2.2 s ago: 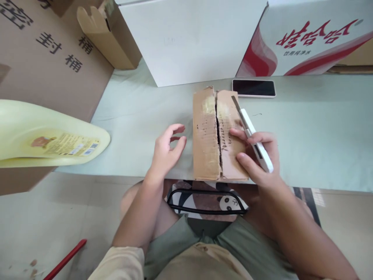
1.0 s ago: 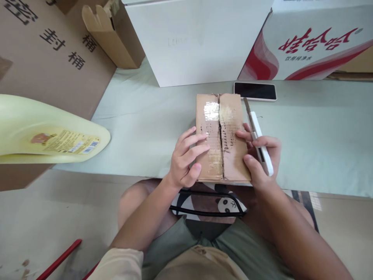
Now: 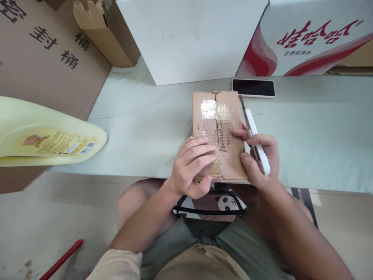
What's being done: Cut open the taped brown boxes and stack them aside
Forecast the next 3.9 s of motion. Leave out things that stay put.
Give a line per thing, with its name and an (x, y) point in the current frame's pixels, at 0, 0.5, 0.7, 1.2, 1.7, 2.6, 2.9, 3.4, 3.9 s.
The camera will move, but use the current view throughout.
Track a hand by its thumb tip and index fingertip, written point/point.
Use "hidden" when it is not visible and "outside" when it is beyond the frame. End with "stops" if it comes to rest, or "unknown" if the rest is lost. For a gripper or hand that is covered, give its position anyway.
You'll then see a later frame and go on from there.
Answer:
white utility knife: (255, 138) (256, 138) (256, 138) (275, 139) (260, 142) (252, 142) (246, 140) stops
left hand: (209, 176)/(216, 159) (219, 183)/(224, 161) (221, 185)/(224, 163) stops
right hand: (238, 155)/(246, 146) (239, 154)/(247, 146) (239, 154)/(246, 146) (256, 147)/(268, 141) (242, 140)/(239, 134) (234, 137)/(233, 134) (230, 137)/(229, 134) (231, 137)/(229, 135) (233, 139)/(231, 137)

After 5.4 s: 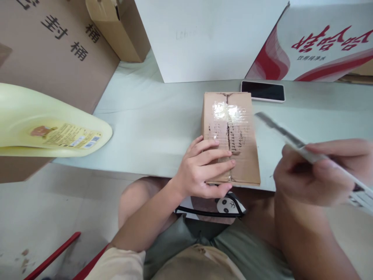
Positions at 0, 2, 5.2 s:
small taped brown cardboard box: (230, 138) (192, 109) hidden
white utility knife: (318, 159) (252, 128) hidden
right hand: (297, 153)/(288, 153) (230, 138)/(226, 130) unknown

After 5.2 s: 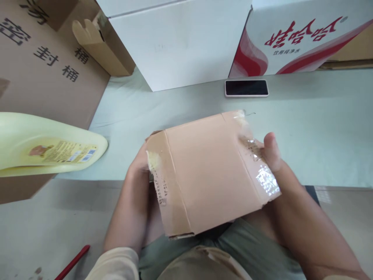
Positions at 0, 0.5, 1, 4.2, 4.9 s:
brown cardboard box with notched flaps: (106, 47) (106, 47) (106, 47) (106, 47) (97, 46)

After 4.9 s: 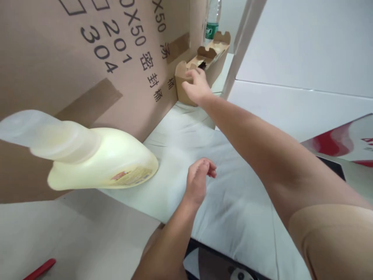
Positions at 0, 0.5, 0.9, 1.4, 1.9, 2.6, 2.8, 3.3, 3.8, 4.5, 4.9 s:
brown cardboard box with notched flaps: (194, 80) (192, 94) (241, 164) (305, 220) (321, 243) (292, 232) (288, 226) (290, 227) (287, 230) stops
left hand: (209, 161)/(213, 171) (184, 157)/(189, 161) (182, 156)/(182, 148) (254, 181)/(243, 158) (248, 194)/(243, 199) (255, 206)/(243, 177) (260, 206)/(249, 175) (266, 211)/(266, 183) (269, 213)/(261, 183) (266, 208)/(258, 185) (267, 207)/(262, 189)
right hand: (184, 86)/(184, 79) (199, 98)/(197, 97) (283, 206)/(294, 210) outside outside outside/(355, 263) outside/(341, 256) outside/(340, 257) outside/(328, 258) outside/(333, 259) outside/(329, 263)

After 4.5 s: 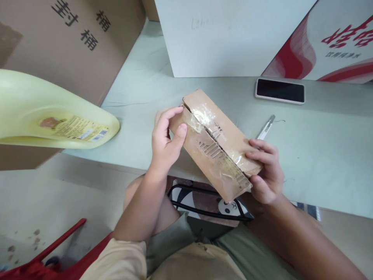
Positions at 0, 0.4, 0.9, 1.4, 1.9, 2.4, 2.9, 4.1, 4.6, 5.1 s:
white utility knife: (265, 130) (265, 130) (265, 130) (265, 130) (265, 130) (265, 130) (265, 130) (261, 133) (311, 117) (249, 163)
brown cardboard box with notched flaps: (214, 145) (215, 145) (216, 145) (215, 145) (216, 145) (216, 146) (216, 146) (215, 147) (222, 148) (214, 149)
left hand: (186, 126)/(184, 110) (188, 125)/(190, 115) (185, 125)/(190, 116) (188, 131)/(193, 116) (186, 129)/(197, 119) (186, 129)/(196, 120) (186, 129)/(196, 120) (184, 130)/(193, 120) (187, 131)/(189, 112) (191, 132)/(187, 111)
right hand: (250, 177)/(245, 156) (251, 177)/(243, 160) (251, 177)/(243, 162) (252, 177)/(242, 162) (256, 175)/(256, 149) (256, 169)/(249, 146) (258, 169)/(247, 144) (252, 145)/(252, 138) (318, 139)/(306, 126) (243, 172)/(242, 171)

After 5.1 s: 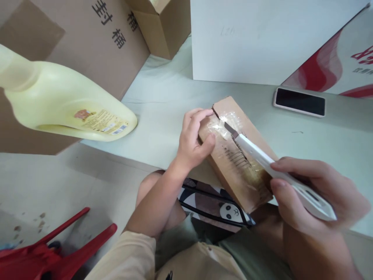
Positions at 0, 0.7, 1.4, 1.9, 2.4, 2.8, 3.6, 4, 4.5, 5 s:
white utility knife: (279, 171) (288, 171) (266, 165) (256, 163) (266, 174) (274, 181) (284, 163) (287, 156) (283, 159) (285, 159)
left hand: (217, 135)/(212, 114) (217, 136)/(213, 121) (217, 134)/(213, 123) (216, 134)/(214, 123) (215, 135)/(213, 123) (215, 134)/(212, 123) (214, 135)/(212, 121) (212, 136)/(211, 115) (214, 137)/(215, 117) (225, 156)/(230, 138)
right hand: (271, 180)/(271, 178) (266, 175)/(277, 174) (254, 168)/(248, 158) (249, 166)/(243, 160) (256, 171)/(248, 167) (265, 177)/(257, 173) unknown

